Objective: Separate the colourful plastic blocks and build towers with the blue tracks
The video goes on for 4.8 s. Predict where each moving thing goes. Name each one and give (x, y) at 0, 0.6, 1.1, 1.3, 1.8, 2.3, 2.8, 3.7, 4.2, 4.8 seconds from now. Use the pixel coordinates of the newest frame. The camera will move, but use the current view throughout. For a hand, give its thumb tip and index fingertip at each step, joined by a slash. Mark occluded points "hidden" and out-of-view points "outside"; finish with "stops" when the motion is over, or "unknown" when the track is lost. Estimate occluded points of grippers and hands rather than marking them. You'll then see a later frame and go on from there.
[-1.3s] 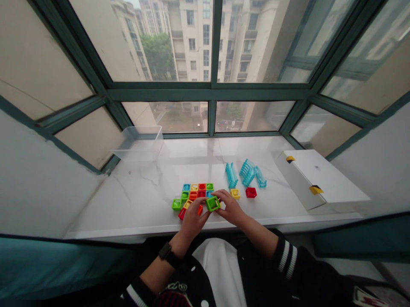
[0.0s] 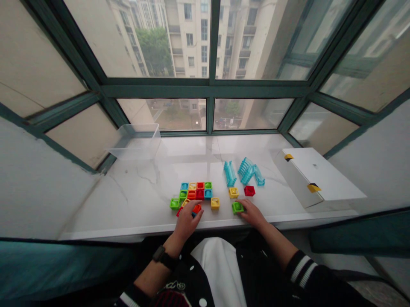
yellow plastic block: (215, 204) (215, 204) (214, 204) (214, 203) (215, 202) (209, 201) (204, 201) (212, 205) (224, 201) (238, 188)
right hand: (239, 212)/(234, 201) (241, 205)/(238, 197) (217, 209)/(211, 197) (217, 207)/(210, 196) (217, 207)/(211, 193) (210, 208)/(206, 192) (213, 204)/(210, 191) (213, 209)/(209, 198) (227, 205)/(223, 194) (239, 192)/(236, 183)

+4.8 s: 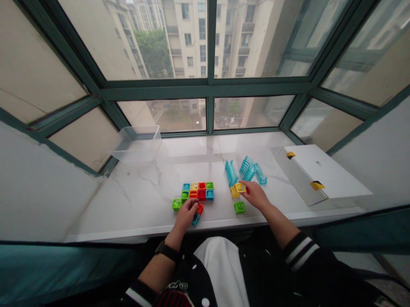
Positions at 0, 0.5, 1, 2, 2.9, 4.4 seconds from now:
left hand: (199, 204)/(199, 201) (199, 205)/(199, 202) (198, 208)/(199, 203) (196, 210)/(200, 203) (196, 209)/(199, 203) (192, 218)/(195, 201)
right hand: (242, 192)/(238, 182) (240, 195)/(238, 182) (241, 194)/(238, 183) (241, 194)/(238, 184) (244, 192)/(241, 184) (212, 208)/(207, 196)

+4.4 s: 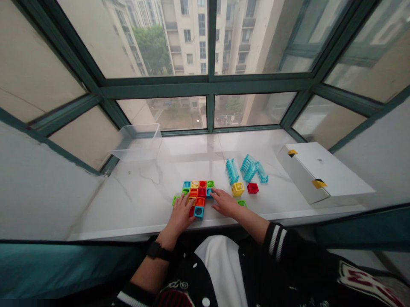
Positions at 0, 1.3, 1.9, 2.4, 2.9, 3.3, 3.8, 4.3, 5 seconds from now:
green plastic block: (176, 200) (179, 201) (196, 198) (207, 195) (220, 199) (231, 203) (247, 200) (242, 201) (242, 202)
left hand: (192, 216)/(195, 199) (179, 205)/(183, 194) (196, 198)/(192, 187) (206, 202)/(201, 189) (216, 207)/(214, 195) (227, 211)/(226, 199) (239, 213)/(238, 198) stops
right hand: (213, 206)/(208, 194) (207, 214)/(203, 197) (204, 205)/(203, 189) (207, 202)/(207, 189) (220, 207)/(218, 190) (233, 211)/(230, 196) (248, 207)/(247, 194) (246, 209)/(241, 196) (246, 210)/(241, 196)

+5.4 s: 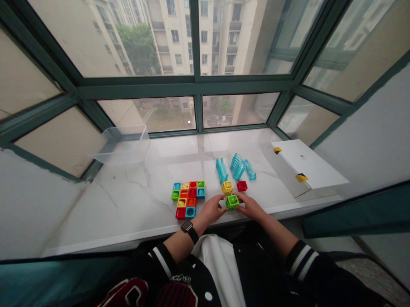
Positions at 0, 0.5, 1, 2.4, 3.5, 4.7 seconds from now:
blue plastic block: (190, 212) (190, 212) (190, 212) (201, 203) (224, 191) (257, 184)
left hand: (227, 209)/(226, 197) (180, 210)/(175, 204) (187, 212)/(182, 207) (196, 204)/(197, 196) (198, 205)/(194, 193) (191, 208)/(190, 201)
right hand: (236, 208)/(231, 194) (238, 193)/(234, 187) (203, 216)/(196, 204) (208, 208)/(206, 202) (223, 199)/(223, 181) (253, 189)/(258, 179)

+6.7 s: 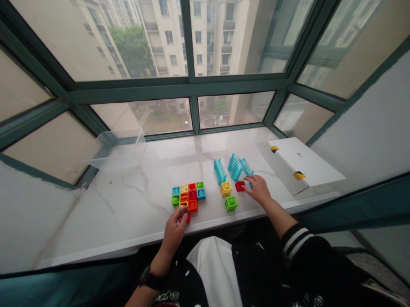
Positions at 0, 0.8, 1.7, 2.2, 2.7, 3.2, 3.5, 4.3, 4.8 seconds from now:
red plastic block: (185, 218) (185, 218) (184, 218) (180, 223) (193, 205) (203, 200) (199, 200) (220, 199) (248, 185)
left hand: (187, 214)/(188, 209) (184, 215)/(181, 206) (185, 217)/(186, 206) (182, 224)/(181, 206) (193, 212)/(187, 195) (203, 209)/(198, 193) (202, 206)/(196, 193) (204, 210)/(205, 200) (195, 208)/(196, 198)
right hand: (243, 186)/(243, 180) (239, 183)/(237, 179) (201, 221)/(194, 205) (201, 221)/(194, 204) (196, 212)/(194, 200) (207, 206)/(204, 191) (202, 209)/(202, 195) (223, 204)/(218, 190) (248, 189)/(247, 178)

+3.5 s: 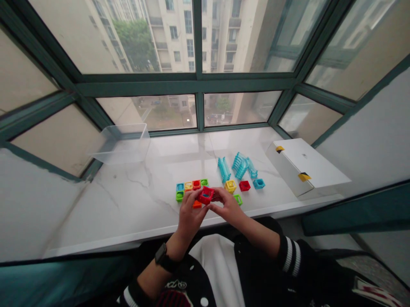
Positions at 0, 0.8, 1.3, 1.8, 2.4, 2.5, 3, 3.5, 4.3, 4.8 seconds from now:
red plastic block: (206, 196) (225, 196) (253, 184) (247, 182) stops
orange plastic block: (197, 205) (197, 205) (197, 205) (197, 205) (197, 205) (197, 205) (197, 205) (197, 205) (200, 212) (207, 206)
multicoloured block cluster: (192, 188) (192, 188) (192, 188) (192, 188) (192, 188) (192, 188) (192, 188) (192, 188) (195, 196) (194, 195)
left hand: (208, 203)/(202, 190) (210, 207)/(211, 197) (199, 205)/(199, 195) (199, 206)/(199, 195) (200, 206)/(200, 195) (199, 206)/(200, 195) (200, 206)/(200, 195) (196, 208)/(198, 196) (191, 216)/(201, 204) (194, 217)/(201, 204)
right hand: (207, 206)/(208, 192) (228, 201)/(223, 187) (253, 188)/(252, 177) (249, 187)/(247, 176) (242, 188)/(244, 176) (242, 188)/(244, 176) (242, 188)/(245, 173) (241, 186)/(237, 176) (206, 218)/(201, 213) (212, 212)/(212, 208)

